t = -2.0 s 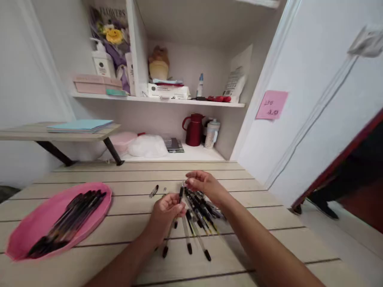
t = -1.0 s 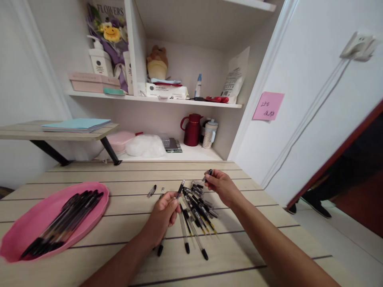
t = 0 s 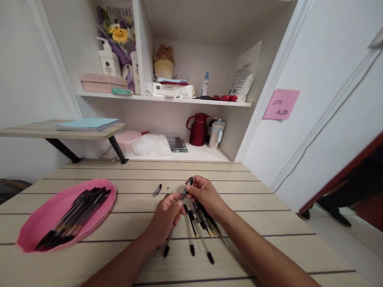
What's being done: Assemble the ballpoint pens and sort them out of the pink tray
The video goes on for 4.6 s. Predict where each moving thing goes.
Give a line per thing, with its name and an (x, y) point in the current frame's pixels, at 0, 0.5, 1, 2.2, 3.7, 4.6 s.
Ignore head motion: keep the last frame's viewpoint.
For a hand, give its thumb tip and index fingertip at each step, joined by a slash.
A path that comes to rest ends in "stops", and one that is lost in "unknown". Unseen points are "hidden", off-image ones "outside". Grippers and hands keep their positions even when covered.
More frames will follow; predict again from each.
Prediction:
clear pen with black grip: (180, 204) (178, 204) (171, 190) hidden hidden hidden
clear and black pen cap: (188, 186) (187, 190) (178, 179) hidden hidden hidden
clear pen barrel with black grip: hidden hidden hidden (161, 210) (158, 208) (167, 199)
left hand: (183, 202)/(184, 201) (183, 204)/(182, 201) (173, 194)/(175, 189) (129, 194)/(132, 190) (157, 209)/(158, 206) (172, 200)/(172, 199)
right hand: (186, 186)/(187, 186) (184, 190)/(185, 189) (192, 179)/(189, 175) (214, 191)/(213, 192) (190, 195)/(191, 197) (197, 167)/(196, 168)

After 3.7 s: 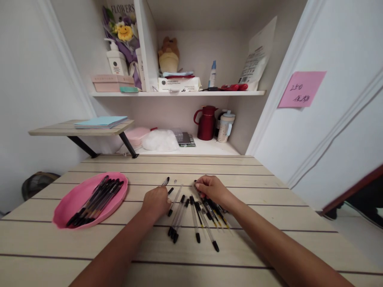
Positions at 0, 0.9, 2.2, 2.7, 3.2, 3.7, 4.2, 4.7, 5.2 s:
clear pen barrel with black grip: (166, 198) (173, 190) (174, 189) (174, 190) (175, 189) (175, 189) (153, 183) (148, 181) (158, 186)
black ink refill: hidden (199, 164) (199, 162) (200, 163) (193, 168) (186, 178) hidden hidden hidden
left hand: (165, 199)/(166, 197) (178, 191)/(179, 190) (177, 192)/(177, 190) (177, 192)/(178, 190) (179, 191)/(178, 188) (179, 192)/(180, 189) (157, 177)/(159, 172) (151, 175)/(151, 166) (162, 180)/(165, 171)
right hand: (196, 187)/(198, 189) (202, 159)/(201, 160) (203, 158)/(202, 158) (203, 159)/(202, 159) (194, 166)/(193, 166) (187, 173)/(187, 175) (174, 169)/(172, 170) (176, 174)/(173, 175) (177, 184)/(174, 184)

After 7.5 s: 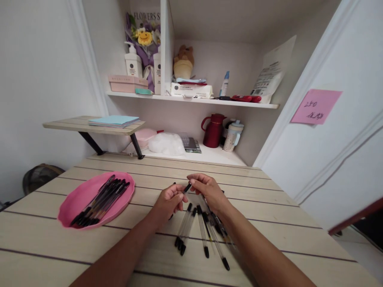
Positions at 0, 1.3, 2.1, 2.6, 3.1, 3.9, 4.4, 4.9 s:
clear pen barrel with black grip: (181, 198) (180, 198) (169, 190) (159, 186) (176, 192) (181, 198) stops
small metal pen tip: (190, 183) (191, 184) (177, 172) (163, 166) (187, 178) hidden hidden hidden
clear and black pen cap: hidden hidden hidden (169, 188) (202, 175) (198, 182) (194, 183) (192, 185)
left hand: (185, 196)/(187, 191) (185, 196)/(186, 191) (173, 187)/(175, 182) (162, 180)/(163, 176) (179, 191)/(181, 186) (184, 198)/(187, 192) (186, 196)/(189, 195) (185, 196)/(187, 198)
right hand: (191, 182)/(189, 182) (190, 183)/(193, 187) (186, 178)/(184, 176) (174, 190)/(170, 188) (201, 177)/(200, 171) (195, 187)/(194, 178) (196, 180)/(191, 179) (193, 182)/(191, 182)

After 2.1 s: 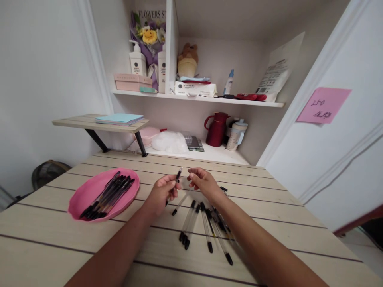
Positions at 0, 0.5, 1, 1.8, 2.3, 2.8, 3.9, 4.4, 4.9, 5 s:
clear pen barrel with black grip: (173, 187) (163, 183) (180, 189) (185, 194) (186, 195) (186, 196) (155, 178) (104, 184) hidden hidden
small metal pen tip: (181, 169) (167, 163) (191, 176) hidden hidden hidden hidden hidden hidden hidden
clear and black pen cap: hidden (173, 185) (206, 172) (202, 179) (198, 180) (197, 182) (164, 168) (113, 174) hidden hidden
left hand: (177, 183)/(179, 179) (167, 177)/(168, 173) (183, 188)/(185, 183) (188, 195)/(190, 190) (190, 193)/(193, 192) (190, 193)/(191, 194) (158, 180)/(160, 177) (108, 186)/(105, 186) (106, 179)/(105, 176) (115, 178)/(115, 173)
right hand: (190, 175)/(187, 174) (178, 187)/(174, 185) (205, 174)/(204, 169) (199, 184)/(198, 176) (200, 177)/(196, 176) (197, 179)/(195, 179) (203, 176)/(202, 176) (225, 193)/(225, 195) (234, 192)/(233, 194) (236, 190)/(235, 192)

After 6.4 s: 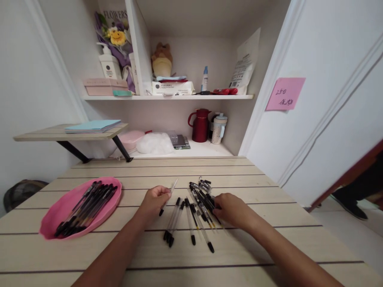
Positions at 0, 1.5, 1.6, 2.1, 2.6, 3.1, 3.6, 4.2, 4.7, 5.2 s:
clear pen barrel with black end plug: (168, 197) (182, 203) (182, 203) (182, 202) (179, 180) (181, 184) (172, 185) (169, 182) (172, 185) (175, 185)
black ink refill: hidden (215, 176) (215, 176) (219, 175) (205, 156) (199, 158) (174, 171) (168, 171) (172, 172) (177, 173)
left hand: (173, 195)/(171, 195) (184, 205)/(183, 202) (184, 206)/(183, 202) (184, 205)/(182, 202) (184, 181)/(188, 173) (184, 181)/(189, 176) (175, 179)/(179, 174) (170, 177)/(172, 171) (173, 180)/(176, 174) (178, 181)/(181, 176)
right hand: (218, 211)/(220, 214) (208, 182)/(209, 182) (208, 182)/(209, 182) (208, 182)/(211, 180) (196, 164)/(197, 163) (191, 168)/(190, 168) (194, 176)/(195, 179) (204, 185)/(202, 187) (192, 187)/(194, 188) (193, 177)/(195, 182)

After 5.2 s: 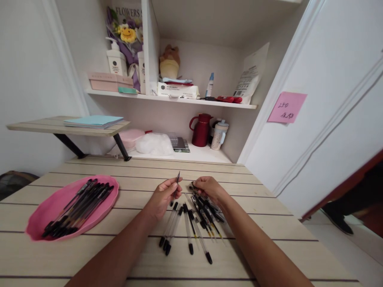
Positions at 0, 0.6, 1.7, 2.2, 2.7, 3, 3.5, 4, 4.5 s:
black rubber pen grip: (195, 189) (191, 174) (187, 179) (185, 180) (182, 181) (177, 179) (177, 180) stops
small metal pen tip: hidden hidden hidden hidden hidden hidden hidden (190, 193) (193, 178)
left hand: (179, 185)/(182, 180) (186, 190)/(189, 184) (185, 187)/(187, 189) (183, 184)/(186, 186) (183, 187)/(183, 186) (177, 185)/(176, 184) (176, 187)/(176, 185) stops
right hand: (193, 182)/(195, 187) (193, 173)/(192, 170) (187, 178)/(189, 183) (185, 181)/(192, 186) (204, 188)/(205, 191) (205, 191)/(204, 194) (206, 195)/(204, 196) (195, 198)/(191, 198) (191, 175)/(191, 172)

